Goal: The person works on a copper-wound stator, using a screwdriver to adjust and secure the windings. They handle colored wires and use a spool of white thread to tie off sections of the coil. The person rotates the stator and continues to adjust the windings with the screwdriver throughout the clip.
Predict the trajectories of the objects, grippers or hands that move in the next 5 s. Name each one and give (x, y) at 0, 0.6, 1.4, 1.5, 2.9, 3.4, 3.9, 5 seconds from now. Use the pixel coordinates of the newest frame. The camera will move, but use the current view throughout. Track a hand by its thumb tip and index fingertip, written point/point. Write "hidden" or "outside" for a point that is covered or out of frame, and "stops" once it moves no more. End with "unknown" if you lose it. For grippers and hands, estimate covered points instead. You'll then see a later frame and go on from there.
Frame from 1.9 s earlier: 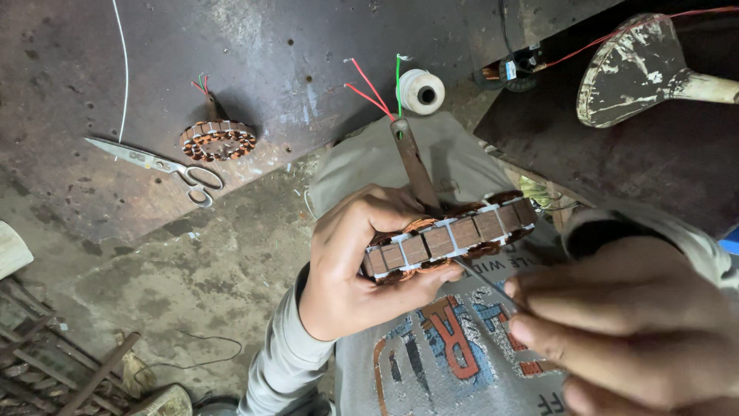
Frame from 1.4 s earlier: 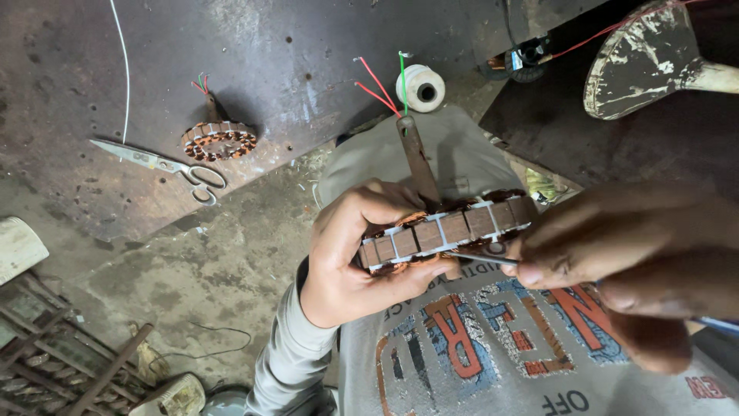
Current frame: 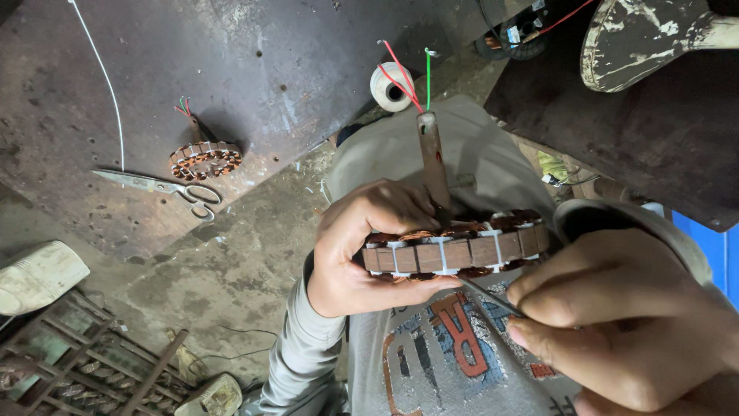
large copper-wound stator with shaft and red and green leads: (455, 251) (457, 260) (466, 259) (468, 257) (448, 221) (436, 221) (428, 220) (422, 235)
blue-handled screwdriver: (554, 329) (599, 321) (631, 319) (634, 320) (647, 282) (660, 256) (657, 234) (664, 295)
left hand: (455, 280)/(411, 236) (459, 285)/(415, 241) (469, 276)/(426, 242) (472, 279)/(424, 245) (455, 245)/(398, 217) (435, 244)/(385, 223) (429, 243)/(378, 222) (431, 258)/(373, 234)
right hand: (561, 378)/(557, 335) (660, 355)/(622, 345) (665, 343)/(588, 310) (641, 332)/(565, 300) (631, 281)/(578, 275) (649, 241)/(580, 226) (658, 221)/(573, 201) (565, 248)/(529, 230)

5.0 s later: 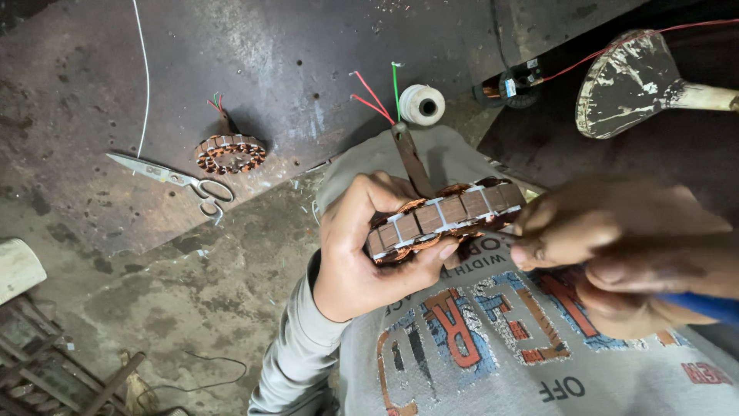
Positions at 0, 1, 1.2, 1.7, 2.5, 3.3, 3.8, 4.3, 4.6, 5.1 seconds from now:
large copper-wound stator with shaft and red and green leads: (445, 220) (440, 217) (438, 217) (434, 210) (431, 213) (433, 211) (448, 221) (439, 210) (440, 208) (438, 202)
blue-handled screwdriver: (647, 291) (636, 252) (622, 268) (640, 269) (520, 204) (575, 297) (661, 263) (643, 230) (632, 209) (608, 197)
left hand: (450, 243)/(402, 214) (449, 242)/(409, 206) (447, 241)/(403, 207) (438, 235)/(397, 201) (440, 233)/(413, 194) (439, 236)/(411, 200) (449, 252)/(425, 211) (445, 240)/(416, 216) (440, 232)/(410, 211) (424, 208)/(407, 167)
right hand: (561, 252)/(529, 236) (594, 237)/(561, 210) (547, 249)/(521, 235) (550, 229)/(530, 214) (483, 248)/(430, 186) (499, 285)/(499, 271) (608, 232)/(591, 245) (606, 226)/(590, 223) (622, 228)/(558, 211) (560, 218)/(530, 181)

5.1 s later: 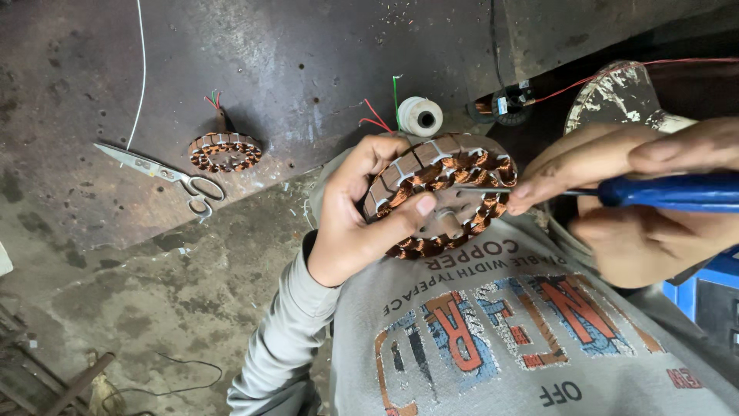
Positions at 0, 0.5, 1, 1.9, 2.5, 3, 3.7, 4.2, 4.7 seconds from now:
large copper-wound stator with shaft and red and green leads: (441, 196) (437, 197) (476, 232) (475, 207) (477, 210) (461, 225) (443, 231) stops
blue-handled screwdriver: (606, 192) (625, 194) (650, 160) (622, 212) (610, 263) (618, 242) (561, 291) (568, 289) (558, 282)
left hand: (427, 202)/(414, 162) (422, 198)/(399, 176) (473, 302)/(449, 268) (431, 267)/(421, 309) (424, 278)/(427, 313) (459, 396)/(445, 273) (403, 318)/(420, 283) (397, 326)/(401, 285) (410, 320)/(407, 284)
right hand: (559, 213)/(536, 174) (537, 216)/(501, 161) (540, 200)/(532, 166) (540, 243)/(530, 190) (543, 304)/(582, 285) (513, 253)/(560, 223) (504, 313)/(533, 297) (510, 297)/(556, 293) (499, 314)/(554, 301)

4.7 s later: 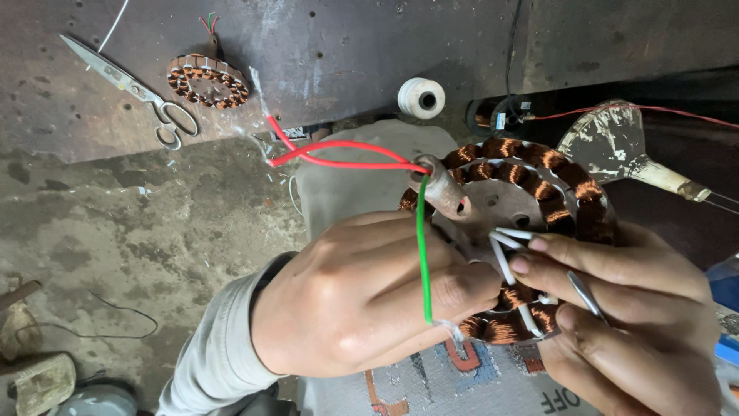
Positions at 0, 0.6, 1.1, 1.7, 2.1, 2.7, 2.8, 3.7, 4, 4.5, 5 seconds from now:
large copper-wound stator with shaft and red and green leads: (506, 237) (534, 212) (476, 190) (451, 193) (452, 188) (462, 193) (463, 193) (457, 188) (459, 189) (457, 193) (452, 191)
blue-handled screwdriver: (600, 314) (734, 178) (629, 80) (529, 83) (528, 80) (669, 187) (684, 244) (544, 273) (570, 245) (506, 199) (514, 130)
left hand: (470, 325)/(484, 286) (490, 268)/(483, 197) (459, 221)/(448, 160) (437, 207)/(434, 145) (439, 194)/(438, 141) (452, 201)/(454, 150) (455, 201)/(456, 151) (454, 186)/(454, 139) (457, 185)/(459, 140) (452, 182)/(460, 144) (445, 181)/(442, 147)
right hand: (532, 334)/(588, 331) outside (607, 83)/(587, 81) (501, 89)/(497, 96) (502, 91)/(498, 95) (625, 138)/(634, 120) (616, 180)/(634, 156) (503, 251)/(513, 234) (507, 210)/(519, 175) (503, 191)/(494, 164) (462, 164)/(458, 106)

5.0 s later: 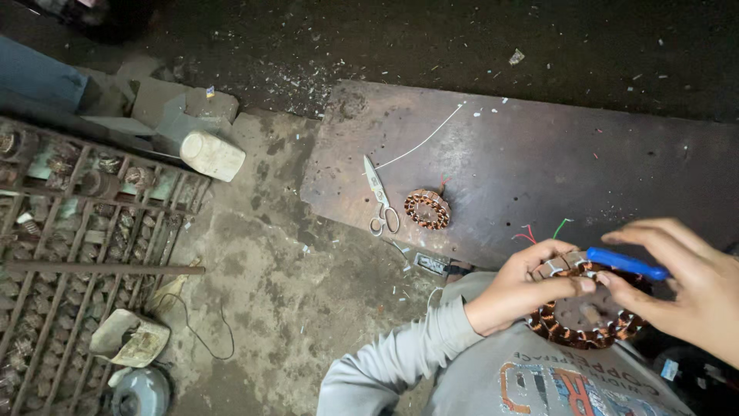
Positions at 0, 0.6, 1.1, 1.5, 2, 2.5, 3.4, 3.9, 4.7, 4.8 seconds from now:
large copper-wound stator with shaft and red and green leads: (585, 300) (593, 290) (612, 297) (617, 311) (606, 305) (597, 310) (599, 312) (604, 312) stops
blue-handled screwdriver: (652, 272) (658, 274) (690, 304) (696, 326) outside outside (724, 380) (710, 391) (691, 389) (691, 388)
left hand: (582, 290)/(585, 267) (586, 296)/(581, 266) (607, 314)/(606, 275) (610, 329)/(609, 288) (604, 319)/(600, 278) (596, 309)/(591, 282) (597, 308)/(594, 283) (599, 310)/(601, 278) stops
right hand: (601, 282)/(609, 242) (601, 291)/(604, 250) (622, 322)/(689, 269) (628, 333)/(680, 294) outside (705, 341)/outside (665, 335)/(704, 347) (651, 333)/(684, 351) (631, 337)/(673, 348) (629, 333)/(679, 348)

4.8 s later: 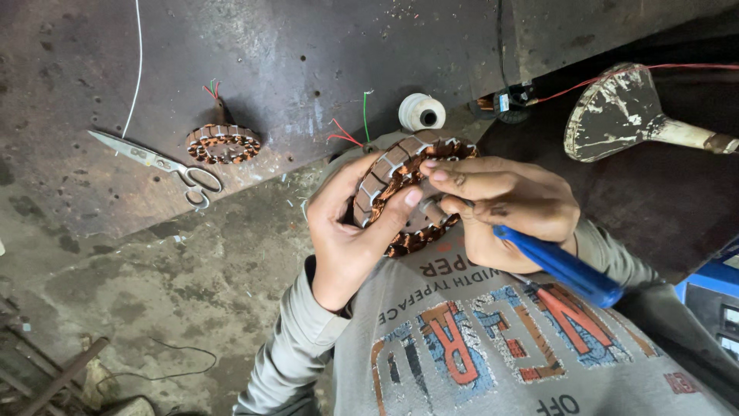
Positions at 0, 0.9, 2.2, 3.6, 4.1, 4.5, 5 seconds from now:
large copper-wound stator with shaft and red and green leads: (416, 192) (449, 228) (454, 226) (474, 205) (472, 204) (476, 209) (479, 204)
blue-handled screwdriver: (516, 238) (506, 197) (561, 125) (644, 132) (596, 177) (589, 262) (607, 288)
left hand: (411, 197)/(393, 160) (453, 254)/(437, 203) (404, 233)/(435, 190) (452, 237)/(440, 168) (460, 240)/(456, 172) (459, 245)/(463, 171) (461, 236)/(465, 173)
right hand: (447, 206)/(487, 205) (480, 245)/(476, 185) (534, 182)/(536, 157) (678, 147)/(639, 119) (619, 198)/(516, 155) (542, 247)/(511, 218) (554, 274)/(543, 249)

